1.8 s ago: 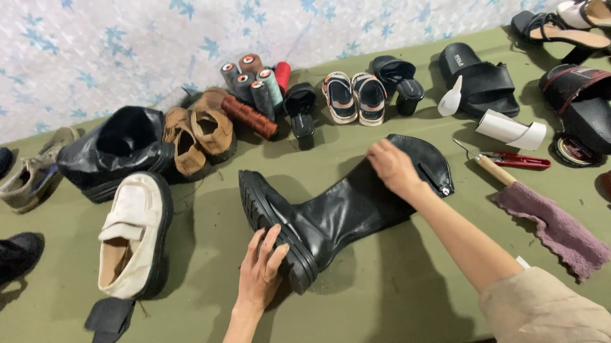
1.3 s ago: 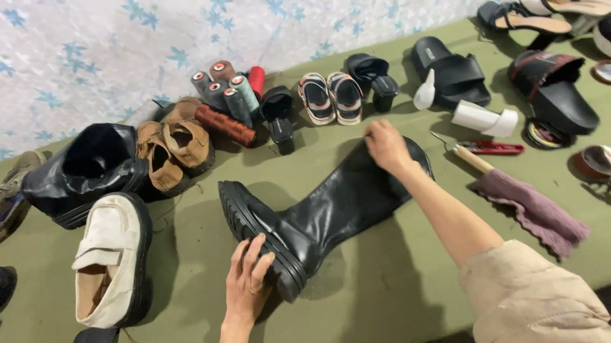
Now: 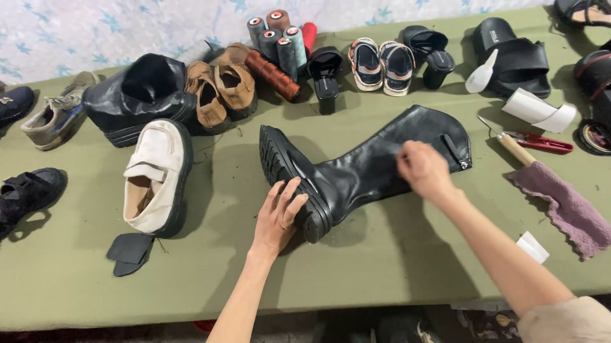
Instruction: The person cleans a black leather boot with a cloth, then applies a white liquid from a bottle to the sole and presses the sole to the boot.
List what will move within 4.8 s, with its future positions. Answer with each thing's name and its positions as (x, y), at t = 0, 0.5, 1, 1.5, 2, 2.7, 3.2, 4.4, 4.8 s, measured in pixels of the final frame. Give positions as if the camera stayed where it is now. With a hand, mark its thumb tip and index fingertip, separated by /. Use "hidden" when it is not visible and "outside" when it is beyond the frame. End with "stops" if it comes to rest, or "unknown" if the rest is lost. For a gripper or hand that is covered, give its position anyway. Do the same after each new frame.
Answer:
tall black leather boot: (355, 176) (352, 172) (356, 172) (352, 177) (353, 176) (355, 174) (357, 175) (359, 94) (348, 171)
small orange-brown cloth: (400, 158) (333, 195) (348, 194) (411, 164) (456, 158) (469, 145) hidden (514, 198) (514, 198)
left hand: (292, 205)/(303, 197) (289, 203)/(302, 197) (290, 202)/(303, 197) (289, 210)/(302, 198) (288, 214)/(302, 197) (274, 211)/(303, 198) (292, 204)/(307, 195) (270, 181)/(164, 131) (276, 143)/(279, 150)
right hand: (399, 161)/(404, 158) (326, 198)/(325, 195) (346, 197)/(348, 194) (411, 157)/(415, 156) (463, 141)/(471, 142) (473, 131)/(477, 132) (498, 161)/(500, 155) (558, 85)/(567, 70) (459, 127)/(463, 120)

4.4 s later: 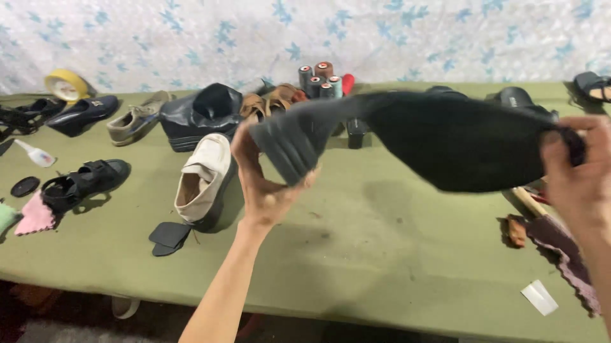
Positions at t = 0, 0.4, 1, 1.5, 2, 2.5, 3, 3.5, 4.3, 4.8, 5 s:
tall black leather boot: (387, 124) (370, 194) (378, 199) (370, 192) (364, 186) (373, 184) (370, 189) (353, 182) (353, 176) (357, 155) (363, 162)
small orange-brown cloth: (516, 232) (516, 232) hidden hidden hidden hidden hidden (455, 221) (460, 211) stops
left hand: (311, 175)/(250, 126) (315, 156)/(314, 167) (319, 171)/(318, 182) (322, 171)/(303, 184) (320, 170)/(294, 192) (329, 170)/(298, 190) (327, 171)/(302, 193) (302, 166)/(311, 175) (313, 175)/(294, 173) (342, 186)/(309, 142) (346, 200)/(325, 156)
right hand: (554, 140)/(561, 128) (474, 171)/(479, 166) (496, 215)/(501, 205) (492, 222)/(481, 211) (382, 193)/(376, 188) (352, 200)/(353, 197) (449, 205)/(450, 198) (454, 217)/(449, 213) (465, 213)/(463, 207) (465, 217)/(457, 211) (465, 218)/(455, 211)

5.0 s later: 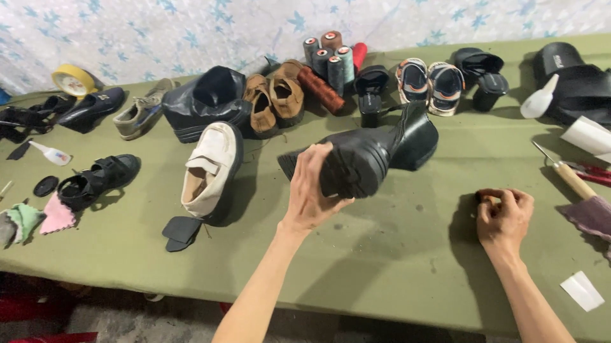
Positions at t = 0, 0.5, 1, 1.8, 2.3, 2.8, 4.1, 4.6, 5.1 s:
tall black leather boot: (372, 152) (376, 188) (378, 184) (392, 189) (384, 199) (384, 197) (378, 193) (364, 204) (383, 195)
small orange-brown cloth: (487, 200) (471, 204) (476, 208) stops
left hand: (354, 197)/(328, 149) (331, 222)/(359, 215) (344, 229)/(344, 216) (343, 183)/(321, 182) (345, 185)/(327, 186) (337, 191)/(331, 184) (332, 170)/(321, 175) (315, 172)/(315, 181) (356, 144)/(335, 137)
right hand: (493, 203)/(482, 196) (463, 199)/(463, 185) (358, 239)/(352, 209) (350, 239)/(363, 211) (343, 181)/(356, 178) (334, 175)/(332, 185) (341, 183)/(336, 190) (363, 185)/(367, 176) (419, 231)/(416, 198)

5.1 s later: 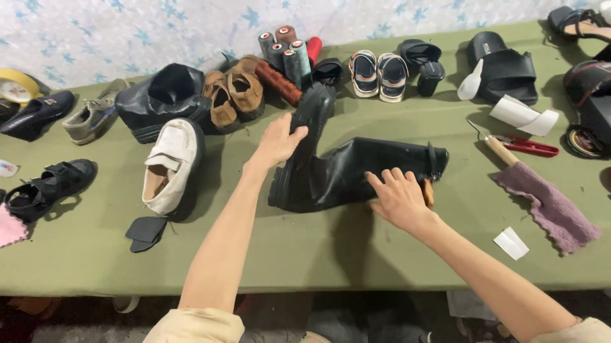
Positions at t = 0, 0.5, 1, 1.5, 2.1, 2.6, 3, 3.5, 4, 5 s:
tall black leather boot: (339, 173) (345, 198) (345, 198) (345, 196) (346, 198) (345, 199) (344, 198) (344, 198) (345, 198) (349, 202)
left hand: (308, 127)/(291, 124) (323, 139)/(315, 131) (323, 143)/(317, 132) (322, 140)/(319, 132) (321, 139)/(318, 128) (323, 141)/(319, 128) (324, 139)/(319, 128) (325, 140)/(319, 130) (324, 144)/(319, 126) (336, 170)/(322, 151)
right hand: (376, 206)/(371, 175) (354, 197)/(361, 195) (342, 156)/(334, 150) (336, 152)/(333, 150) (335, 151)/(334, 151) (335, 152)/(334, 148) (333, 152)/(334, 137) stops

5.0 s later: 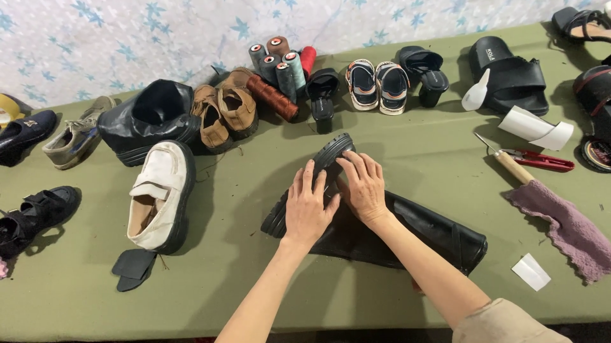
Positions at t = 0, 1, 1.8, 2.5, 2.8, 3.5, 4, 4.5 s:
white glue bottle: (475, 95) (475, 95) (480, 93) (401, 140) (373, 169) (369, 175) (358, 191) (357, 192)
small white bottle cap: (486, 74) (486, 74) (491, 76) (416, 120) (372, 150) (358, 168) (347, 181) (324, 152)
curled white paper roll: (536, 129) (536, 129) (543, 135) (540, 142) stops
left hand: (338, 195)/(323, 174) (337, 192)/(325, 169) (335, 186)/(329, 169) (326, 189)/(326, 172) (318, 189)/(321, 173) (332, 190)/(323, 168) (361, 181)/(364, 174) (338, 151)/(336, 152)
right hand: (335, 177)/(338, 159) (414, 131)/(416, 111) (475, 94)/(492, 90) (399, 139)/(408, 138) (368, 172)/(376, 163) (366, 182)/(368, 168) (351, 198)/(352, 183) (354, 197)/(357, 183)

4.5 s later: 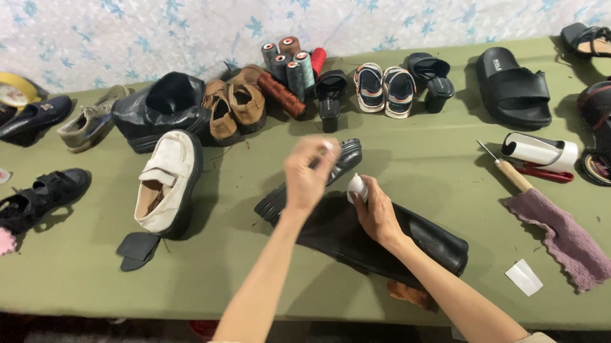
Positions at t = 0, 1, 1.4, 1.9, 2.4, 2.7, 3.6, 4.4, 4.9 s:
white glue bottle: (357, 189) (367, 184) (365, 184) (374, 180) (373, 166) (377, 163) (374, 160) (374, 163) (373, 165)
small white bottle cap: (327, 146) (221, 188) stops
left hand: (340, 147)/(339, 147) (226, 190)/(221, 185) (227, 194)/(214, 181) (303, 186)/(291, 162) (336, 177)/(322, 151) (339, 179)/(320, 151) stops
right hand: (354, 194)/(358, 180) (364, 185)/(373, 177) (359, 186)/(369, 176) (369, 183)/(379, 171) (370, 172)/(375, 157) (376, 170)/(380, 154) (376, 169)/(380, 153) (373, 171)/(379, 156) (373, 174)/(379, 157)

